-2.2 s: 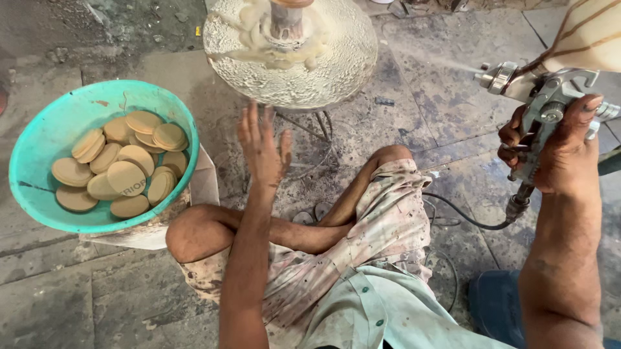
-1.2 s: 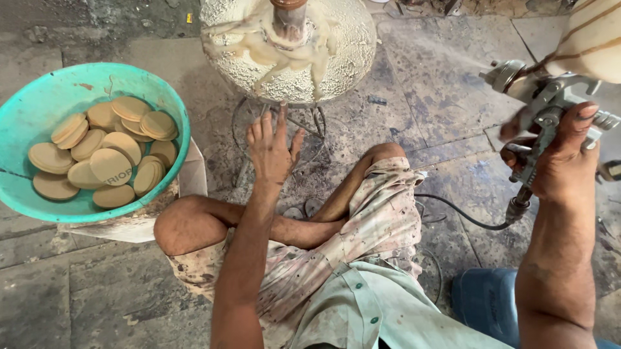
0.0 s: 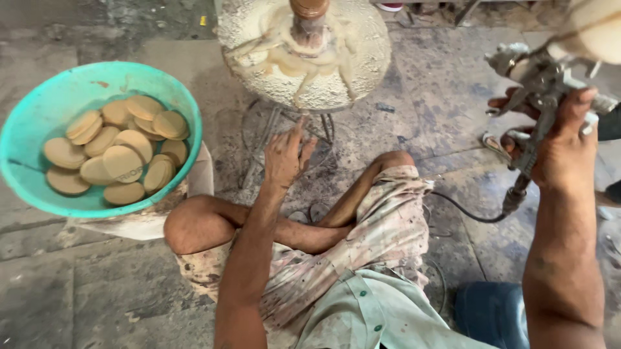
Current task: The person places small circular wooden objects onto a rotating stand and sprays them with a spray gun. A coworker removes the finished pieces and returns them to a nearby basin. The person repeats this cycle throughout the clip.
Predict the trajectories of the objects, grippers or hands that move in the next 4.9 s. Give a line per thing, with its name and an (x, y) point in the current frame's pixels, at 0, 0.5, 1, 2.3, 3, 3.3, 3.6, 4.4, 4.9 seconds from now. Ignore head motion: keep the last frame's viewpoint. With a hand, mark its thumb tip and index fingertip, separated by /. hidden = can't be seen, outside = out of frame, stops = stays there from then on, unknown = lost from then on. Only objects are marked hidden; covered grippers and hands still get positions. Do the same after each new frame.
metal spray gun with white paint cup: (551, 80) (451, 157) (412, 179) (397, 174) (412, 172) (408, 173) (397, 175) (405, 179) (413, 174)
round paint-crusted turntable stand: (304, 48) (316, 52) stops
stack of oval wooden discs: (122, 163) (122, 163) (122, 157) (159, 120) (274, 61) (290, 46) (294, 41) (281, 38) hidden
left hand: (312, 138)/(303, 114) (168, 98)/(145, 93) (147, 152)/(94, 146) (118, 108)/(139, 92) (234, 71)/(240, 56) (268, 62)/(241, 43) (277, 62)/(238, 39) (272, 60)/(232, 38) unknown
right hand: (588, 108)/(526, 99) (468, 167)/(448, 167) (420, 189)/(414, 201) (404, 189)/(405, 182) (411, 183)/(409, 183) (408, 184)/(404, 186) (404, 188)/(402, 183) (406, 190)/(405, 184) (415, 184)/(409, 182)

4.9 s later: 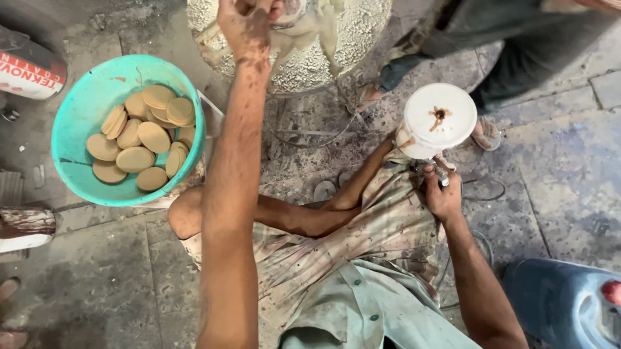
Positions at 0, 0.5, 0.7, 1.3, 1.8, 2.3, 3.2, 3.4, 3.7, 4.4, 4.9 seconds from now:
metal spray gun with white paint cup: (429, 152) (435, 151) (448, 154) (567, 126) (601, 119) (609, 108) (580, 87) (586, 73) (588, 57) outside (474, 104)
round paint-crusted turntable stand: (289, 29) (289, 29) (289, 29) (277, 45) (278, 24) (277, 29) (282, 27) (284, 31) (282, 12) (285, 10) (288, 8)
stack of oval wooden discs: (177, 160) (177, 160) (177, 160) (177, 160) (177, 160) (177, 160) (177, 160) (177, 160) (177, 160) (177, 160) (163, 149)
right hand: (427, 165)/(426, 159) (433, 164)/(427, 172) (454, 168)/(449, 177) (614, 159)/(535, 149) outside/(571, 157) outside/(564, 154) outside/(553, 135) outside/(549, 126) outside/(543, 66) outside/(559, 13) (481, 124)/(470, 126)

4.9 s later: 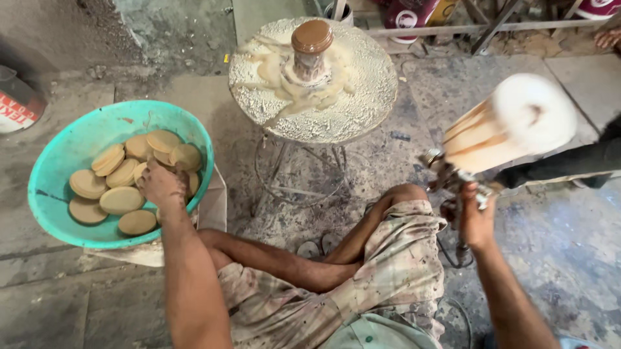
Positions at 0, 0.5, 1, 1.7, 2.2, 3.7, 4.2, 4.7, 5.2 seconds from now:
metal spray gun with white paint cup: (464, 170) (426, 198) (420, 198) (418, 200) (420, 203) (560, 157) (570, 158) (556, 140) (560, 97)
stack of oval wooden discs: (165, 189) (155, 172) (144, 153) (241, 71) (306, 40) (316, 35) stops
left hand: (185, 159)/(155, 154) (194, 187)/(183, 197) (132, 147)/(152, 161) (237, 86)/(209, 68) (302, 50)/(280, 35) (344, 185)/(333, 152) (331, 175)/(306, 144) (316, 170)/(303, 141) (336, 179)/(329, 150)
right hand: (473, 185)/(460, 188) (428, 217)/(423, 229) (421, 217)/(417, 228) (420, 216)/(417, 228) (420, 216)/(416, 223) (602, 176)/(543, 179) (614, 179)/(550, 184) (600, 156)/(537, 167) (608, 97)/(535, 104)

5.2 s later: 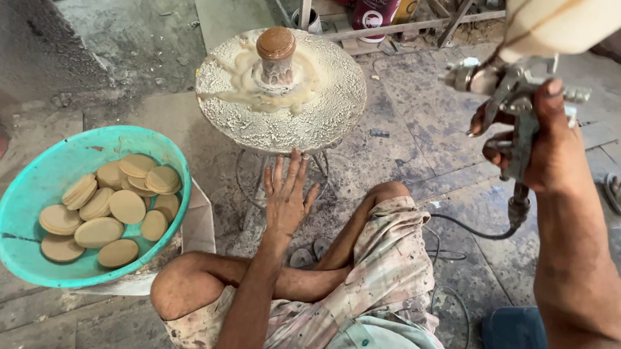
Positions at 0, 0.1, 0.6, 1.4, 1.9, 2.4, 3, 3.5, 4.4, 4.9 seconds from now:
metal spray gun with white paint cup: (516, 87) (512, 71) (463, 130) (421, 186) (404, 215) (406, 194) (407, 194) (406, 200) (397, 205) (400, 207)
stack of oval wooden discs: (154, 225) (154, 225) (154, 225) (134, 184) (270, 208) (290, 206) (295, 208) (324, 205) (268, 207) (231, 116)
left hand: (318, 186)/(306, 157) (319, 186)/(307, 158) (208, 152)/(174, 138) (135, 168)/(129, 173) (256, 199)/(268, 193) (282, 196)/(288, 194) (284, 196)/(286, 196) (319, 193)/(315, 190) (256, 211)/(249, 196) (226, 132)/(204, 110)
right hand: (558, 84)/(495, 95) (548, 70)/(497, 87) (481, 125)/(453, 133) (431, 201)/(419, 207) (416, 228)/(414, 244) (415, 209)/(413, 227) (416, 208)/(410, 219) (408, 214)/(405, 222) (401, 216)/(399, 216) (403, 217)/(401, 217)

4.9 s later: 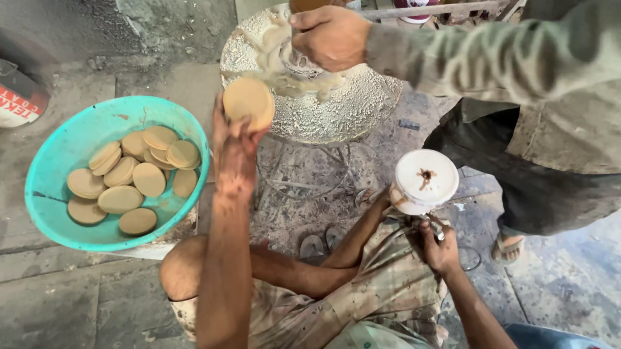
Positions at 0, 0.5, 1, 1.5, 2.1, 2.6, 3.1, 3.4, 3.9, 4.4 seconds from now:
metal spray gun with white paint cup: (421, 209) (423, 215) (462, 205) (581, 128) (587, 162) (595, 176) (600, 150) (580, 135) (576, 103) (524, 141)
stack of oval wooden discs: (248, 105) (297, 26) (319, 23) stops
left hand: (245, 117)/(225, 90) (297, 40)/(270, 22) (255, 88)/(234, 79) (293, 152)/(259, 123) (336, 178)/(315, 138) (280, 148)/(255, 122) (315, 168)/(297, 140) (328, 170)/(317, 144) (327, 174)/(316, 146) (220, 126)/(185, 113)
right hand: (423, 221)/(421, 220) (424, 227)/(423, 222) (472, 222)/(457, 232) outside/(555, 155) outside/(561, 182) outside/(569, 205) outside/(572, 156) outside/(554, 163) outside/(552, 120) (562, 156)/(509, 154)

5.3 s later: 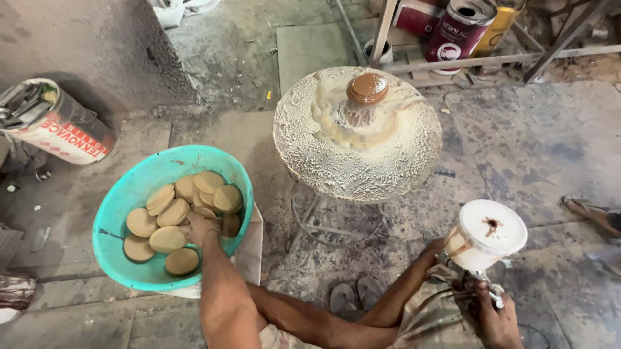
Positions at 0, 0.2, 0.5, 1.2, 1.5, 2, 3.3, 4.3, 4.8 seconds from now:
metal spray gun with white paint cup: (475, 269) (474, 264) (470, 260) (468, 259) (468, 262) (471, 264) outside outside outside
stack of oval wooden discs: (192, 223) (192, 201) (231, 206) (248, 206) (272, 176) (344, 112) (370, 101) stops
left hand: (217, 208)/(175, 202) (203, 183)/(172, 190) (210, 199)/(227, 187) (231, 206)/(230, 195) (256, 185)/(241, 166) (336, 119)/(308, 99) (291, 166)/(272, 148) (326, 211)/(308, 181) (308, 204)/(291, 179)
right hand: (481, 284)/(473, 293) (480, 280)/(474, 294) (476, 278)/(468, 291) (472, 278)/(468, 290) (473, 278)/(468, 290) (476, 279)/(469, 290) outside/(620, 207) outside outside

